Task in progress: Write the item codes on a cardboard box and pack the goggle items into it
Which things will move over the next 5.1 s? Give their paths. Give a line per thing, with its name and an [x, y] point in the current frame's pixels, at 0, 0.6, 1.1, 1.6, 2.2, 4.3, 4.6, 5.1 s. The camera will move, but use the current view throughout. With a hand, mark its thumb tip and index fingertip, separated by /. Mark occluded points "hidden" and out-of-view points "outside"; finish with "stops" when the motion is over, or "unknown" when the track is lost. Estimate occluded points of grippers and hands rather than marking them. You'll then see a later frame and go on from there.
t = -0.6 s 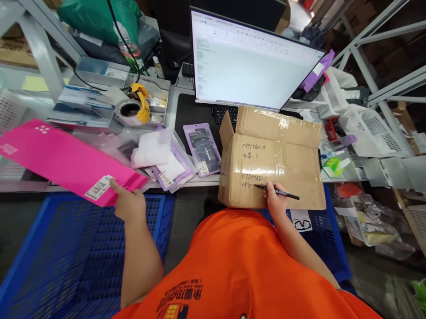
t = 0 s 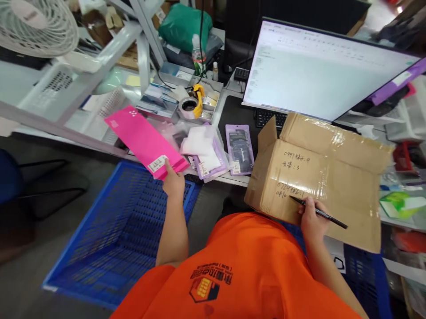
brown cardboard box: [316, 182] [313, 178] [318, 178] [321, 180] [329, 186] [316, 184] [366, 217] [368, 276]
black marker pen: [319, 212] [320, 218] [321, 216] [325, 220] [309, 225] hidden hidden hidden
left hand: [177, 174]/[163, 161] [177, 174]/[162, 160] [178, 174]/[163, 159] [178, 171]/[163, 160] [227, 224]/[239, 170] [315, 133]/[310, 117] [327, 166]/[317, 167] [302, 289]/[297, 294]
right hand: [306, 196]/[299, 202] [313, 201]/[304, 206] [315, 201]/[304, 206] [319, 205]/[308, 209] [306, 218]/[292, 216] [347, 183]/[353, 187] outside/[412, 163] [382, 313]/[324, 252]

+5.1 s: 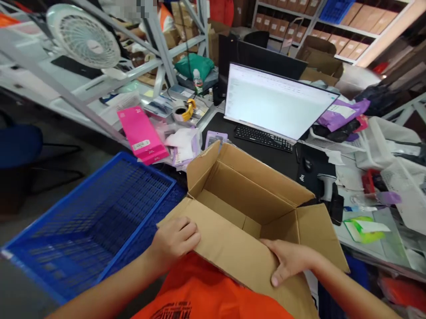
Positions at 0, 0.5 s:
brown cardboard box: [248, 226] [216, 229]
left hand: [197, 232]/[195, 240] [168, 254]/[181, 243]
right hand: [275, 288]/[254, 240] [231, 276]/[233, 265]

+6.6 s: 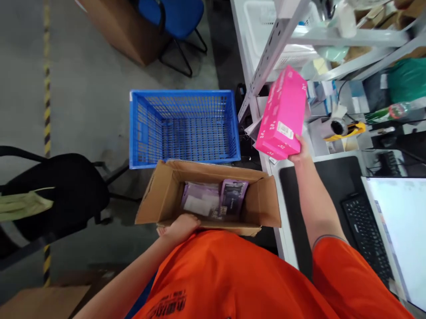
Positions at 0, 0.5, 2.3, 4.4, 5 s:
brown cardboard box: [208, 198] [203, 197] hidden [210, 195] [196, 206]
stack of pink packages: [282, 113] [318, 155] [149, 203] stops
frosted white bags with dark items: [256, 131] [256, 131] [278, 128] [136, 208] [156, 229]
right hand: [293, 135]/[285, 134] [267, 226]/[271, 201] [277, 140]/[281, 136] [177, 208]/[179, 204] [185, 223]/[191, 220]

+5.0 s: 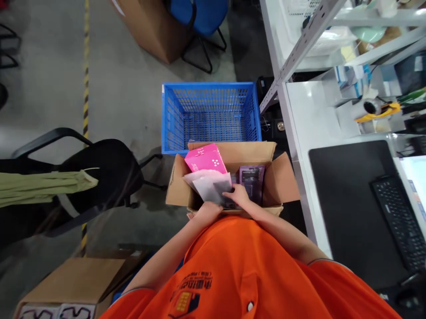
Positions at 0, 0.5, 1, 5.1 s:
brown cardboard box: [232, 180] [232, 180] [238, 181] [240, 183]
frosted white bags with dark items: [211, 186] [221, 169] [238, 170] outside
right hand: [223, 193]/[228, 191] [235, 176]/[235, 178] [255, 177]/[254, 175] [252, 222]/[248, 224]

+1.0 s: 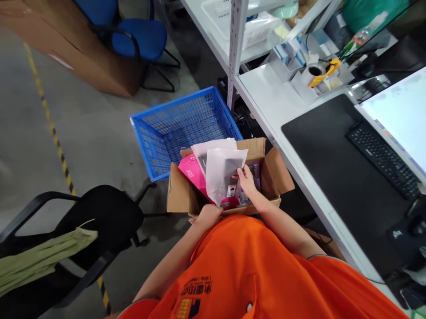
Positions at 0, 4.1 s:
frosted white bags with dark items: [220, 168] outside
right hand: [237, 169]/[237, 168] [254, 212]/[251, 215]

